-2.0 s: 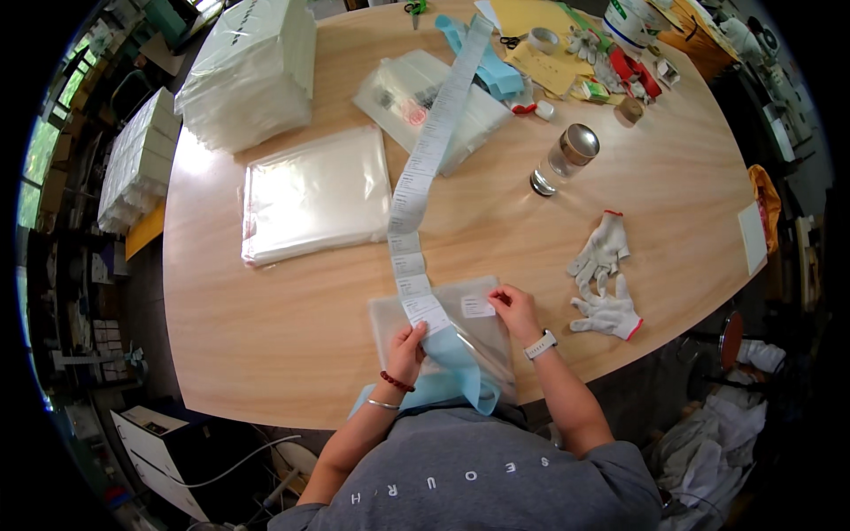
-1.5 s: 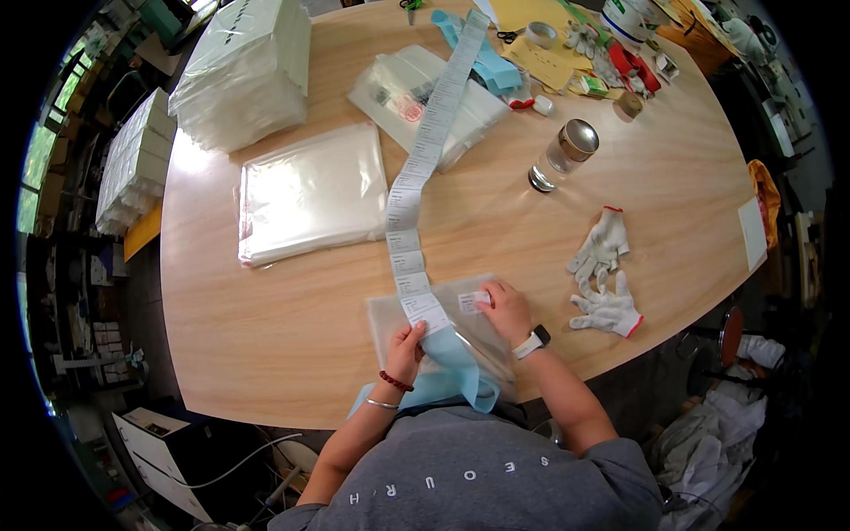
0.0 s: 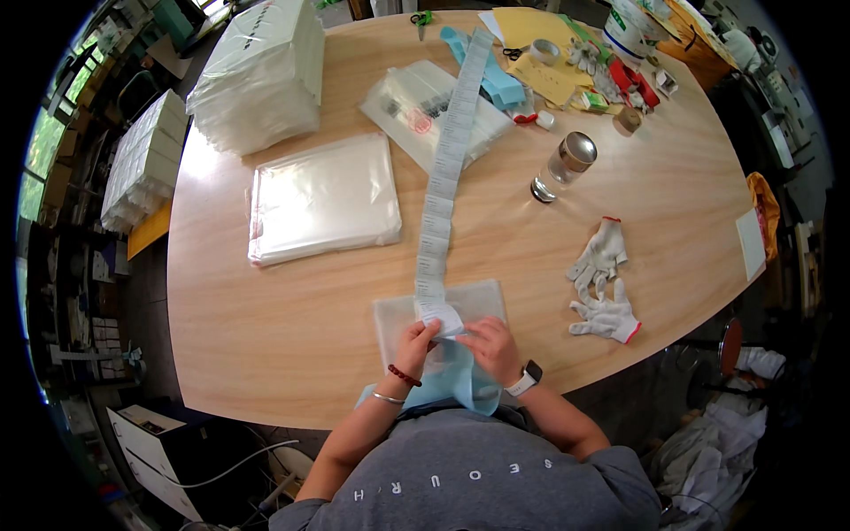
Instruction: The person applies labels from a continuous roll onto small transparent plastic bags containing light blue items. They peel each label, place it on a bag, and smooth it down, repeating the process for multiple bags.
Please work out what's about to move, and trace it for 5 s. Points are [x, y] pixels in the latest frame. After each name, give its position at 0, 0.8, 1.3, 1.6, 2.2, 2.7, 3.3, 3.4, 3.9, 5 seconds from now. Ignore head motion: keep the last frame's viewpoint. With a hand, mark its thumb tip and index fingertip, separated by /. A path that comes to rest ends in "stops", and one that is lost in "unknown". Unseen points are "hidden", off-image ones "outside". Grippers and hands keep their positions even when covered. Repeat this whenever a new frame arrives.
long strip of white labels on blue backing: [434, 242] [416, 241] [418, 239] [424, 238] [434, 240] [423, 239] [423, 240] [424, 239] [421, 238] [440, 239]
small white printed label: [449, 328] [476, 307] [477, 309] hidden hidden hidden hidden hidden hidden hidden
small white printed label: hidden hidden hidden hidden [444, 335] [484, 314] [476, 307] [475, 307] [475, 311] hidden
right hand: [468, 345]/[460, 335] [481, 308]/[486, 295] [490, 292]/[493, 287] [474, 321]/[471, 321] [464, 343]/[455, 330] [495, 309]/[494, 305] [488, 288]/[496, 279] [488, 291]/[494, 284] [489, 298]/[488, 294] [464, 339]/[457, 325]

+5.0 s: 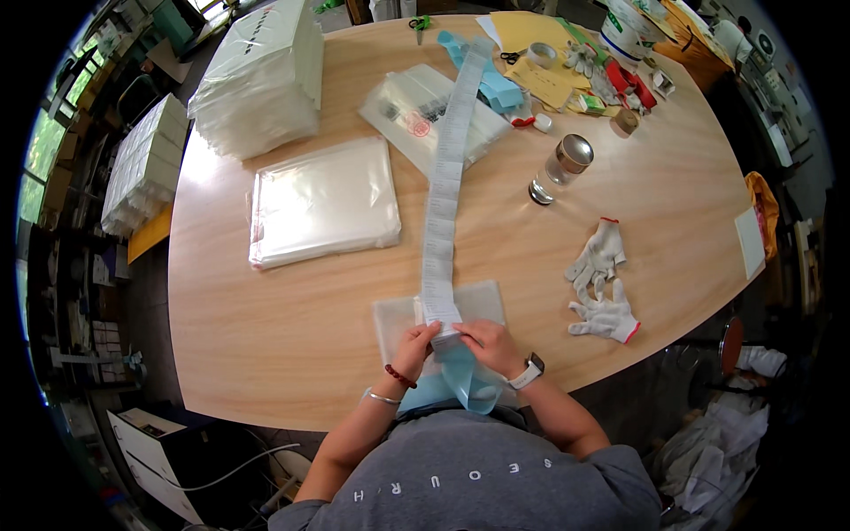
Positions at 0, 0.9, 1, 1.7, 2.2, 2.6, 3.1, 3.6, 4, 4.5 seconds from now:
small white printed label: [446, 336] [475, 309] [475, 309] [475, 305] hidden hidden hidden hidden hidden hidden
small white printed label: hidden hidden hidden hidden hidden hidden hidden hidden [451, 349] [483, 348]
left hand: [433, 322]/[442, 329] [424, 322]/[431, 334] [423, 325]/[429, 339] [425, 325]/[434, 332] [416, 318]/[428, 323] [435, 325]/[445, 324] [434, 309]/[444, 313] [429, 308]/[437, 313] [441, 328]/[450, 325] [431, 332]/[440, 328]
right hand: [463, 340]/[456, 326] [486, 301]/[486, 298] [484, 302]/[485, 298] [487, 290]/[490, 288] [458, 327]/[453, 331] [455, 338]/[459, 325] [468, 400]/[466, 390] [424, 398]/[416, 385] [463, 343]/[463, 331] [496, 347]/[495, 341]

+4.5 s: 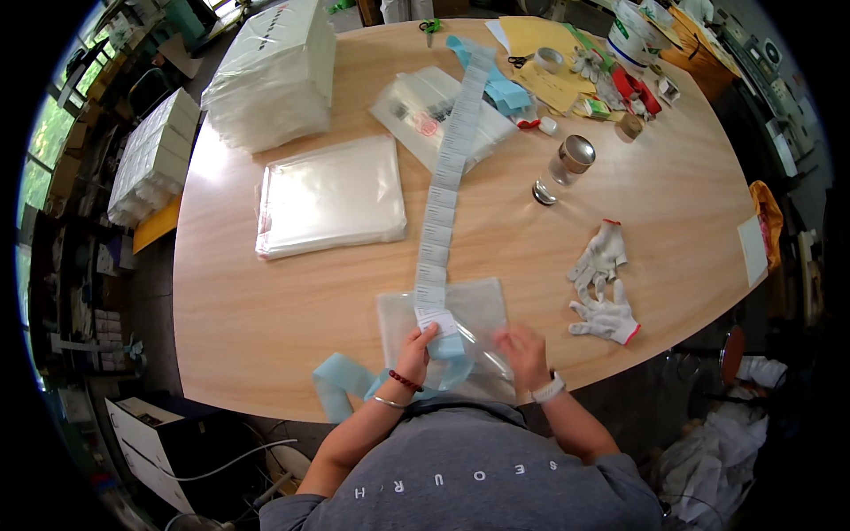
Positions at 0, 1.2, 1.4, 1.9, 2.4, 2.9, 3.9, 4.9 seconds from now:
small white printed label: [483, 342] [477, 303] [477, 303] hidden hidden hidden hidden hidden
small white printed label: hidden hidden hidden [453, 323] [449, 350] [478, 304] hidden hidden
right hand: [496, 342]/[496, 336] [490, 287]/[495, 285] [489, 284]/[495, 282] [466, 327]/[466, 316] [472, 349]/[465, 341] [484, 300]/[487, 294] [472, 311]/[475, 315] [490, 319]/[488, 314]

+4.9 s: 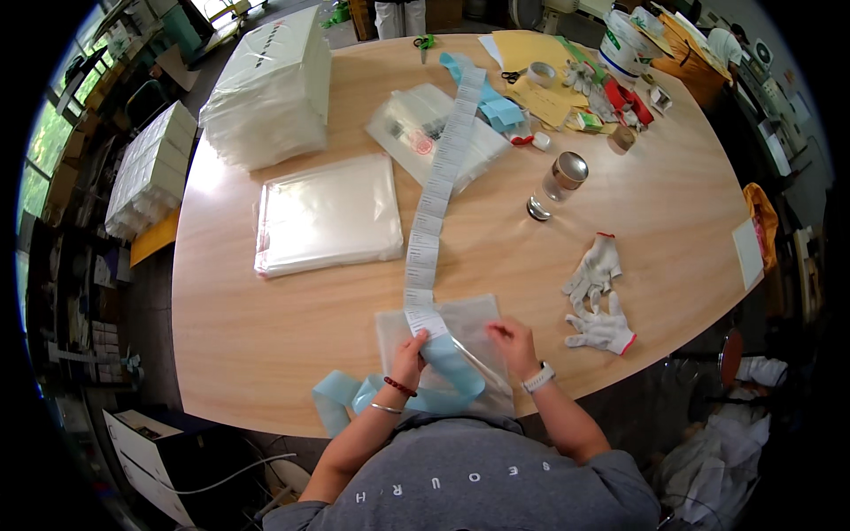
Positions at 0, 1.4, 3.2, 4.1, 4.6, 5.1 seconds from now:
small white printed label: hidden hidden [445, 364] [472, 319] hidden hidden
right hand: [487, 335]/[485, 330] [458, 351]/[459, 347] [468, 362]/[461, 356] [482, 302]/[492, 294] [476, 317]/[478, 314] [458, 344]/[458, 331]

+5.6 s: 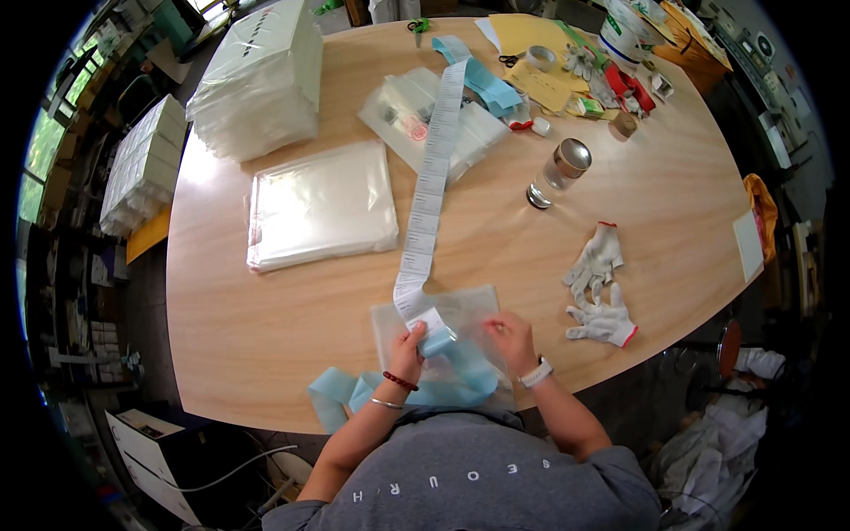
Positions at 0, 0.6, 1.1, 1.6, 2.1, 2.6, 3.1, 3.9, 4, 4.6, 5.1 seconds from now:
small white printed label: [471, 328] [471, 307] [472, 310] hidden hidden hidden hidden hidden hidden hidden hidden
small white printed label: hidden hidden hidden hidden [441, 340] [475, 316] [469, 311] hidden hidden hidden hidden
small white printed label: hidden hidden hidden hidden hidden hidden hidden hidden hidden [443, 332] [475, 312]
right hand: [485, 331]/[482, 324] [478, 301]/[488, 291] [483, 294]/[488, 292] [455, 341]/[456, 346] [459, 343]/[450, 329] [488, 314]/[486, 310] [476, 308]/[484, 292] [471, 313]/[474, 315] [458, 333]/[462, 337] [461, 347]/[457, 338] [487, 305]/[488, 302]

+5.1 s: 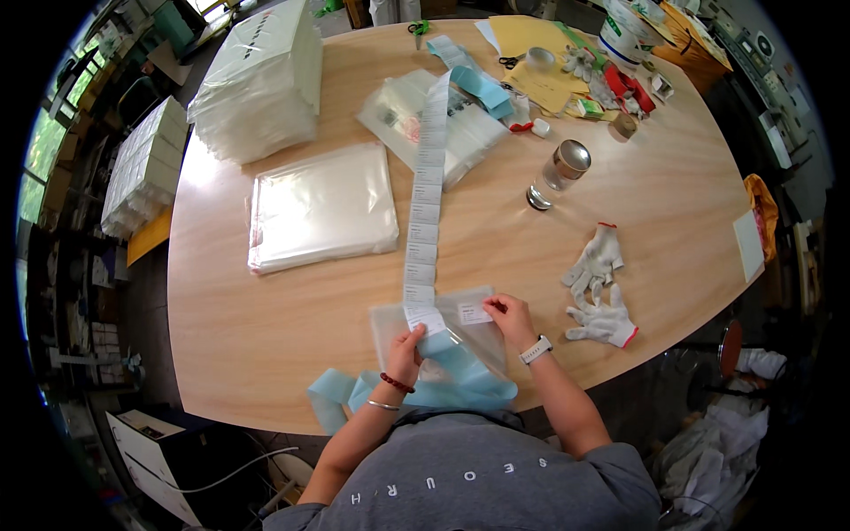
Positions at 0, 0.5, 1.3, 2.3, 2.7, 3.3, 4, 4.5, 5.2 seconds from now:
small white printed label: hidden hidden hidden hidden hidden hidden hidden [442, 337] [469, 313]
right hand: [486, 306]/[487, 303] [479, 299]/[488, 288] [456, 340]/[458, 345] [487, 326]/[485, 319] [478, 312]/[480, 306] [482, 297]/[488, 292] [449, 347]/[451, 348] [461, 345]/[453, 335] [476, 308]/[478, 303]

